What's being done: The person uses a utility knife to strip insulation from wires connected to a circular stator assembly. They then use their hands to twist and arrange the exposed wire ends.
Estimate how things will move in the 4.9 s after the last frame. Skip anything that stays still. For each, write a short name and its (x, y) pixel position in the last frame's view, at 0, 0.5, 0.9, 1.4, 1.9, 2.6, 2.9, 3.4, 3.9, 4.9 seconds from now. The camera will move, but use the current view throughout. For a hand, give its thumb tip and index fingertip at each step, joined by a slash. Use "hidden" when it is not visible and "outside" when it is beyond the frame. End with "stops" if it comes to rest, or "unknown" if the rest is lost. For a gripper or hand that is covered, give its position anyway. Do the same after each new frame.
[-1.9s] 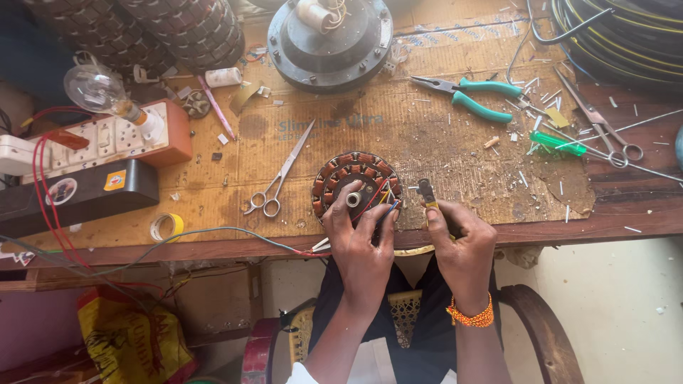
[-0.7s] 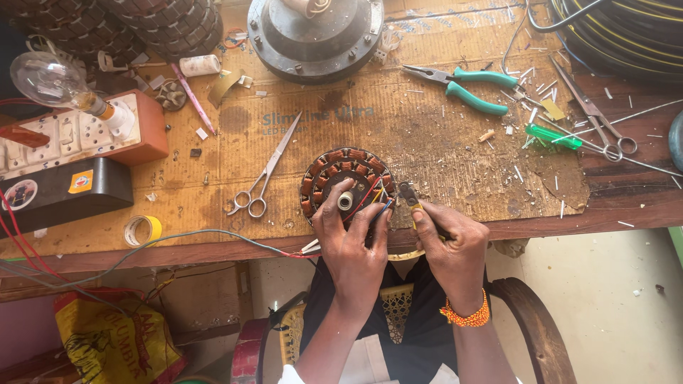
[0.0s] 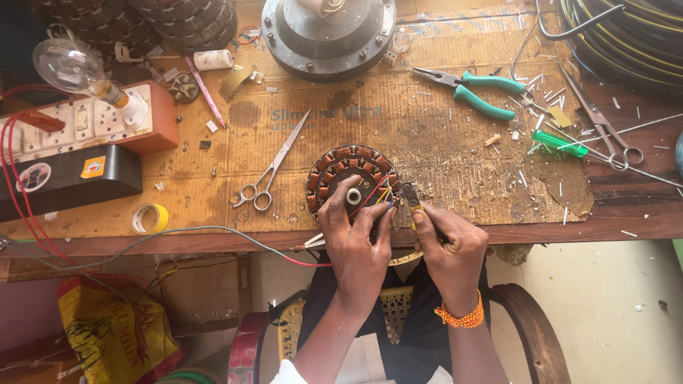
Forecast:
yellow-taped tool with dark tip: (414, 204) (419, 205) (416, 205) (416, 204) (415, 204) (414, 203) (415, 203) (415, 205) (413, 206) (424, 174)
left hand: (392, 213)/(385, 204) (392, 212)/(384, 203) (392, 212)/(385, 204) (392, 213)/(384, 204) (391, 212)/(384, 205) (391, 212)/(383, 203) (392, 212)/(384, 203) (391, 210)/(383, 204) (390, 210)/(382, 204) (360, 212)/(361, 185)
right hand: (417, 213)/(420, 201) (420, 212)/(423, 199) (419, 213)/(421, 200) (417, 213)/(421, 200) (418, 213)/(421, 200) (418, 211)/(420, 199) (418, 212)/(422, 199) (419, 213)/(421, 201) (418, 214)/(423, 201) (440, 163)/(446, 165)

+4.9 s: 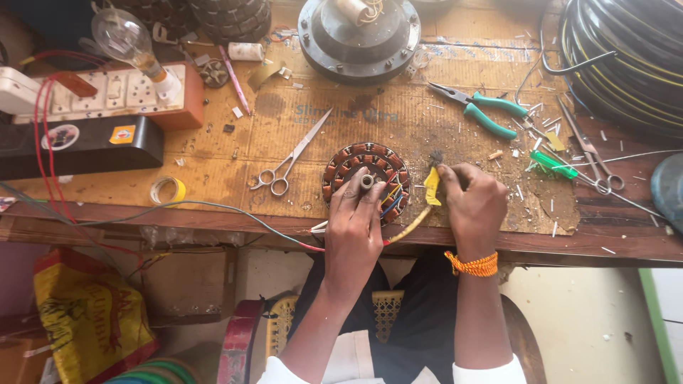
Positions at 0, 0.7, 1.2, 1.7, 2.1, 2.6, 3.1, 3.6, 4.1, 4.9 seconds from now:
yellow-taped tool with dark tip: (432, 179) (424, 180) (424, 180) (424, 180) (424, 180) (459, 174) (432, 177) (425, 174) (417, 181) (415, 180)
right hand: (447, 171)/(452, 174) (419, 165)/(413, 145) (414, 175)/(414, 163) (429, 162)/(430, 157) (438, 175)/(448, 177) (451, 180)/(453, 171) (436, 185)/(431, 182) (429, 181)/(425, 177) (420, 189)/(419, 186) (418, 188)/(414, 185)

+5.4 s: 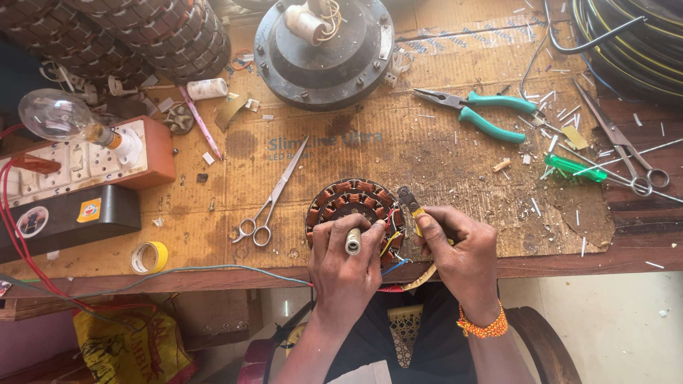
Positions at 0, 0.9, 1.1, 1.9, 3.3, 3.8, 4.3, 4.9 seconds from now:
yellow-taped tool with dark tip: (414, 210) (415, 209) (414, 210) (415, 209) (436, 200) (429, 197) (425, 203) (425, 203)
left hand: (379, 236)/(382, 224) (378, 236)/(382, 224) (379, 236)/(382, 224) (379, 236)/(382, 224) (378, 234)/(380, 223) (381, 235)/(380, 225) (367, 229)/(367, 218) (374, 227)/(374, 217)
right hand: (421, 217)/(417, 213) (422, 216)/(416, 213) (422, 216)/(416, 213) (422, 215)/(417, 213) (440, 207)/(434, 202) (437, 199)/(444, 188) (456, 199)/(455, 191) (456, 202)/(451, 194)

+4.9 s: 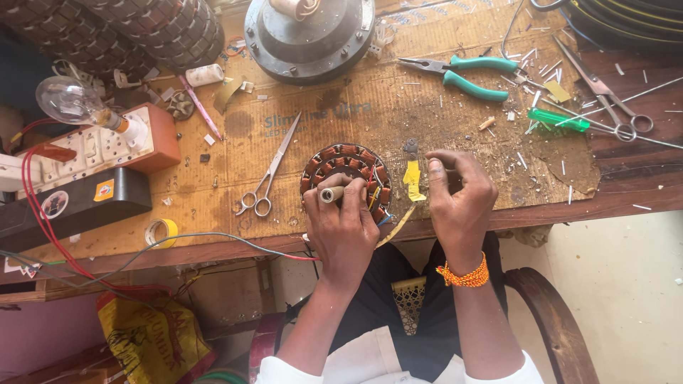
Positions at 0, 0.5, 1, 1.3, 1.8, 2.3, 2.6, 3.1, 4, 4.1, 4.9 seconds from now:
left hand: (362, 192)/(361, 181) (362, 194)/(360, 182) (362, 195)/(360, 180) (361, 196)/(359, 181) (359, 197)/(358, 180) (359, 193)/(358, 180) (361, 196)/(359, 178) (363, 195)/(360, 179) (380, 206)/(369, 192) (379, 203)/(373, 191) (385, 195)/(375, 191)
right hand: (436, 162)/(431, 155) (422, 191)/(423, 184) (396, 214)/(401, 207) (404, 205)/(403, 203) (422, 195)/(422, 185) (390, 188)/(388, 173) (391, 184)/(391, 175) (419, 165)/(418, 173) (398, 189)/(399, 185) (400, 186)/(401, 182) (432, 174)/(433, 168)

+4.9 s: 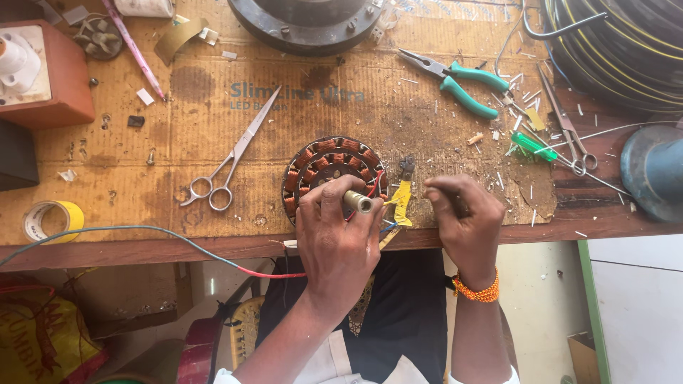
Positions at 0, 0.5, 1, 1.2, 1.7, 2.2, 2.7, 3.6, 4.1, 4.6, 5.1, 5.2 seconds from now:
left hand: (382, 207)/(373, 202) (372, 213)/(380, 199) (373, 209)/(379, 196) (374, 208)/(378, 197) (371, 208)/(378, 195) stops
right hand: (429, 187)/(431, 180) (413, 201)/(422, 185) (406, 199)/(408, 189) (412, 196)/(409, 187) (398, 201)/(404, 190) (400, 205)/(400, 194) (392, 203)/(402, 187) (398, 202)/(406, 189) (400, 213)/(412, 184) (393, 199)/(400, 189) (390, 205)/(404, 185) (389, 204)/(402, 186)

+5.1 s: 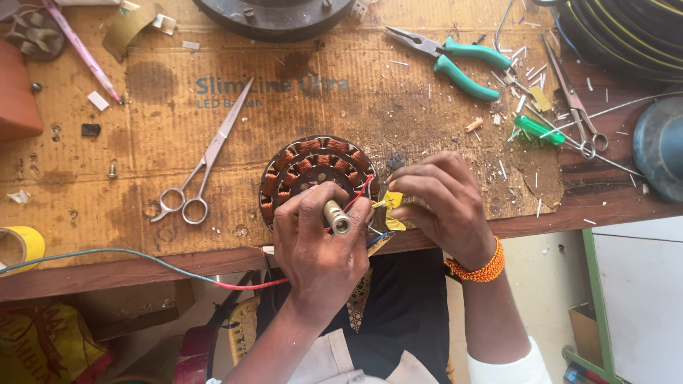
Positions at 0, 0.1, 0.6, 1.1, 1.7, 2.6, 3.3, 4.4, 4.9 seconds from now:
yellow-taped tool with dark tip: (393, 196) (393, 196) (393, 196) (393, 196) (393, 196) (399, 189) (415, 188) (402, 194) (400, 195)
left hand: (360, 215)/(368, 199) (361, 215)/(368, 199) (359, 214)/(368, 198) (355, 215)/(367, 197) (359, 211)/(368, 198) (375, 213)/(369, 210) (372, 208)/(367, 206) stops
right hand: (385, 210)/(400, 188) (384, 208)/(397, 190) (395, 205)/(392, 190) (385, 208)/(394, 193) (385, 199)/(394, 190) (400, 202)/(417, 187) (421, 203)/(422, 189) (411, 204)/(409, 194) (409, 205)/(409, 196)

